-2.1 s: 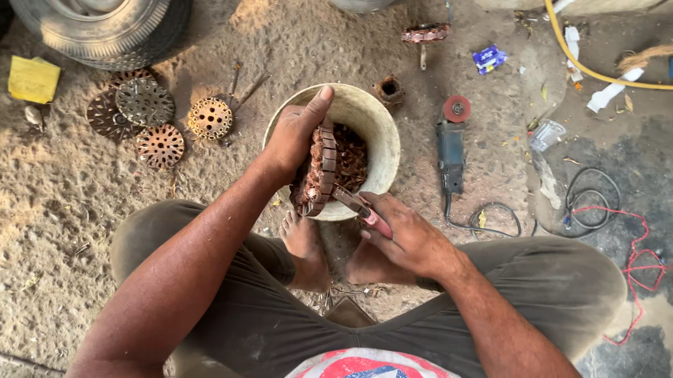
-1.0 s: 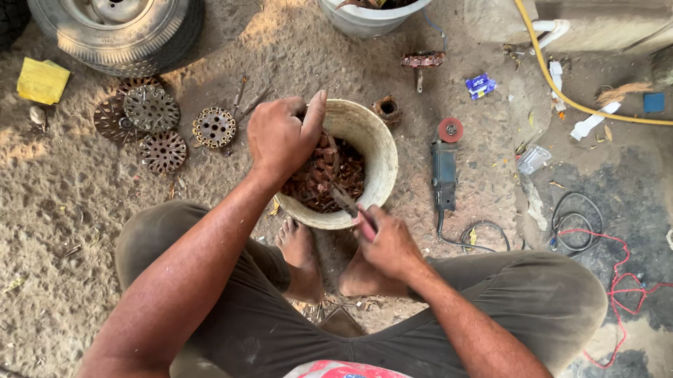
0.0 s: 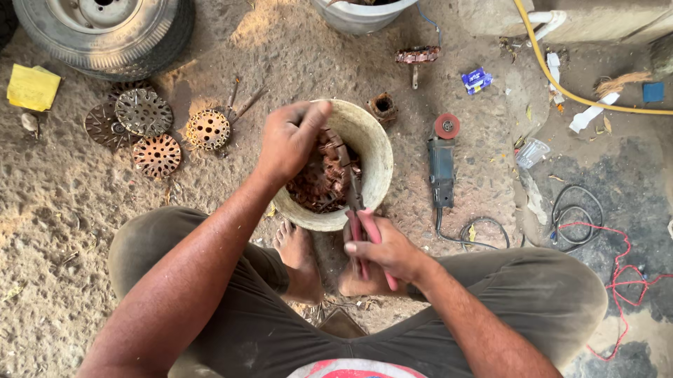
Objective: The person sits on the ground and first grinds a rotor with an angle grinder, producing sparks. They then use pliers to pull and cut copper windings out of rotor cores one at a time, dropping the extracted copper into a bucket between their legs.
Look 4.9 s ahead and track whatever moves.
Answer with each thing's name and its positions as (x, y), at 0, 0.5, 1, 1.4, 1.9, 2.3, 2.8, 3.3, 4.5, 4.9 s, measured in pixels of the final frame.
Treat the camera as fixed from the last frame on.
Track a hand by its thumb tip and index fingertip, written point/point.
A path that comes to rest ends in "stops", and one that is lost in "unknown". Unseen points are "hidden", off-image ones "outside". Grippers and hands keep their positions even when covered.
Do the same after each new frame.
round rotor core with copper windings: (324, 166) (319, 173) (313, 158) (310, 159) (281, 169) (293, 180) (294, 188) (293, 192) (298, 174) (301, 177)
pliers with pink-red handles: (357, 215) (375, 191) (345, 227) (360, 200) (352, 208) (354, 218) (353, 224) (348, 231) (351, 213) (350, 224)
left hand: (325, 106)/(321, 124) (346, 130)/(307, 142) (328, 108)/(293, 135) (298, 93)/(305, 134) (289, 91)/(322, 146) (324, 115)/(329, 153) (334, 130)/(330, 168) (332, 133)/(320, 153) (298, 98)/(309, 140) (307, 103)/(313, 143)
right hand: (351, 253)/(349, 242) (370, 213)/(381, 202) (355, 251)/(328, 248) (366, 246)/(365, 211) (361, 245)/(348, 214) (363, 252)/(355, 219) (361, 256)/(354, 229) (352, 260)/(355, 236) (353, 244)/(347, 219) (351, 258)/(348, 230)

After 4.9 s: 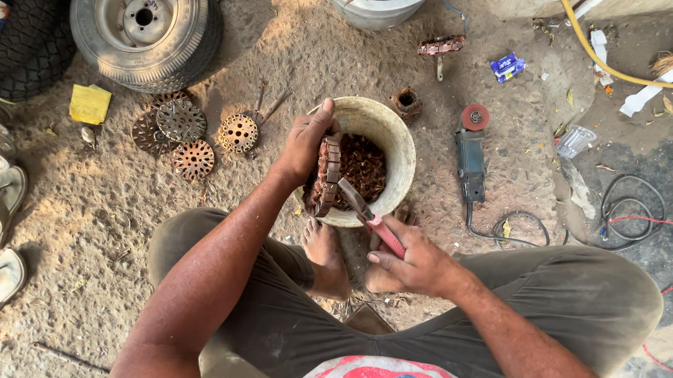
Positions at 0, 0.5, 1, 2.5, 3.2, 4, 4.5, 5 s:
round rotor core with copper windings: (324, 175) (328, 178) (331, 173) (337, 136) (334, 145) (336, 151) (320, 151) (317, 147)
pliers with pink-red handles: (373, 220) (377, 218) (378, 217) (405, 169) (405, 173) (391, 205) (388, 183) (386, 182)
left hand: (327, 103)/(334, 141) (335, 105)/(341, 143) (335, 100)/(341, 138) (343, 113)/(322, 112) (309, 102)/(346, 117) (334, 108)/(349, 127) (298, 90)/(315, 121) (275, 84)/(283, 123)
right hand: (374, 254)/(371, 226) (376, 251)/(371, 223) (375, 251)/(379, 216) (403, 177)/(428, 169) (398, 206)/(403, 195) (386, 233)/(396, 233) (406, 201)/(411, 197) (407, 217)/(392, 186)

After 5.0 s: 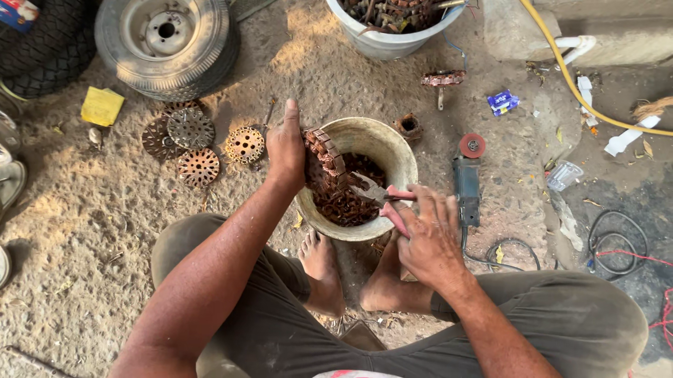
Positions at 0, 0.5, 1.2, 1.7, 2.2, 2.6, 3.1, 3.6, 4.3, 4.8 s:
round rotor core with copper windings: (323, 163) (314, 152) (321, 159) (344, 173) (329, 171) (333, 170) (353, 165) (359, 167) (351, 180) (331, 152)
pliers with pink-red handles: (387, 201) (407, 207) (370, 222) (372, 227) (382, 210) (382, 213) (401, 215) (403, 224) (393, 199) (397, 195)
left hand: (288, 101)/(292, 138) (272, 92)/(287, 122) (279, 109)/(302, 132) (339, 130)/(325, 148) (312, 113)/(314, 145) (334, 115)/(333, 139) (348, 137)/(360, 130) (371, 145)/(372, 129) (376, 159)/(348, 145) (293, 98)/(322, 120)
right hand: (405, 235)/(393, 204) (422, 251)/(399, 212) (383, 267)/(354, 229) (365, 258)/(365, 238) (379, 227)/(378, 210) (378, 239)/(391, 212) (392, 252)/(388, 235) (391, 257)/(389, 241) (392, 209)/(403, 198) (400, 223)/(399, 216)

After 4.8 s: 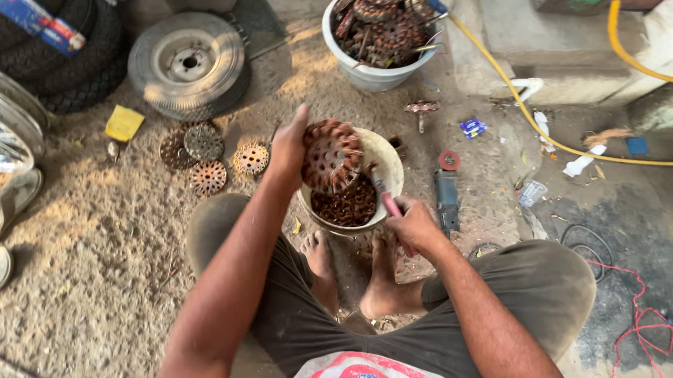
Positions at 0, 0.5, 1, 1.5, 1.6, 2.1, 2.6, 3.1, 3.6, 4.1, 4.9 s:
round rotor core with copper windings: (330, 155) (321, 153) (313, 171) (327, 171) (336, 174) (324, 174) (306, 180) (309, 180) (314, 181) (314, 183) (324, 198)
pliers with pink-red handles: (387, 197) (368, 216) (364, 206) (368, 215) (376, 208) (390, 209) (376, 213) (344, 231) (379, 213) (366, 227) (369, 233)
left hand: (301, 108)/(323, 130) (282, 122)/(309, 129) (280, 135)/(316, 145) (305, 130)/(337, 149) (312, 134)/(346, 150) (297, 132)/(334, 155) (284, 132)/(320, 163) (288, 139)/(317, 167) (288, 139)/(316, 163) (299, 135)/(328, 168) (321, 149)/(342, 170)
right hand: (390, 222)/(389, 217) (382, 226)/(360, 222) (367, 247)/(356, 230) (375, 246)/(366, 218) (383, 241)/(374, 208) (382, 230)/(386, 220) (359, 245)/(356, 250) (343, 248)/(341, 231) (358, 234)/(358, 230) (359, 254)/(357, 228) (372, 259)/(366, 231)

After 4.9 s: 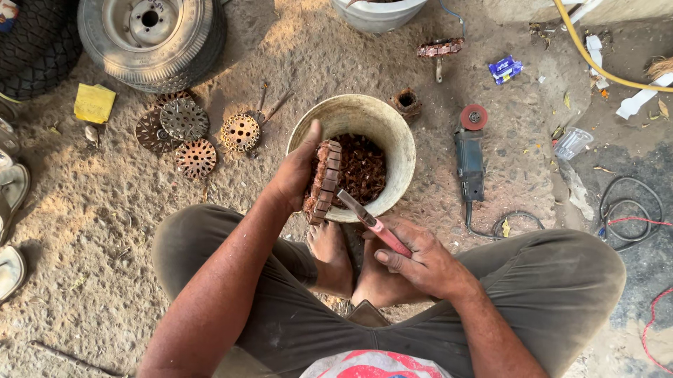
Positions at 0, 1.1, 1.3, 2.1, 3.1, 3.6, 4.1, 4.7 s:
round rotor core with copper windings: (323, 182) (325, 191) (325, 191) (323, 172) (303, 167) (317, 189) (322, 180) (312, 168)
pliers with pink-red handles: (375, 225) (376, 232) (376, 232) (379, 218) (372, 220) (368, 231) (368, 229) (351, 236)
left hand: (312, 124)/(341, 144) (344, 145)/(339, 181) (343, 144)/(335, 181) (329, 119)/(314, 144) (270, 108)/(287, 121) (324, 130)/(319, 144) (304, 121)/(306, 162) (280, 112)/(305, 129)
right hand: (379, 256)/(372, 222) (377, 261)/(375, 237) (378, 259)/(380, 243) (379, 235)/(397, 228) (375, 248)/(372, 225) (373, 259)/(370, 235) (362, 252)/(368, 240) (354, 265)/(336, 247)

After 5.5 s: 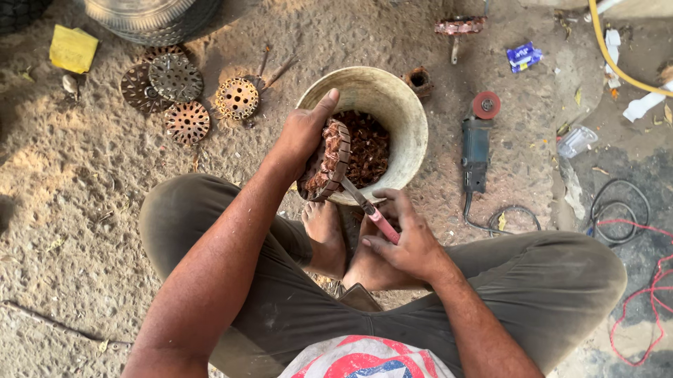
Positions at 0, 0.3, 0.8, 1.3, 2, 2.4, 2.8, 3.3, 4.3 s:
round rotor core with copper windings: (325, 160) (323, 150) (309, 131) (328, 144) (354, 145) (342, 147) (321, 123) (331, 128) (355, 169)
pliers with pink-red handles: (372, 212) (371, 201) (361, 201) (363, 197) (406, 196) (394, 182) (373, 203) (373, 209) (406, 179)
left hand: (332, 95)/(340, 127) (317, 81)/(304, 115) (266, 72)/(276, 110) (290, 81)/(290, 123) (359, 125)/(351, 107) (350, 125)/(337, 120) (327, 97)/(314, 98) (337, 104)/(322, 107) (357, 133)/(352, 139)
right hand: (366, 238)/(377, 206) (369, 212)/(378, 211) (353, 242)/(348, 232) (358, 236)/(351, 215) (383, 225)/(388, 206) (388, 210)/(393, 205) (368, 233)/(350, 222) (388, 251)/(346, 220) (375, 200)/(380, 191)

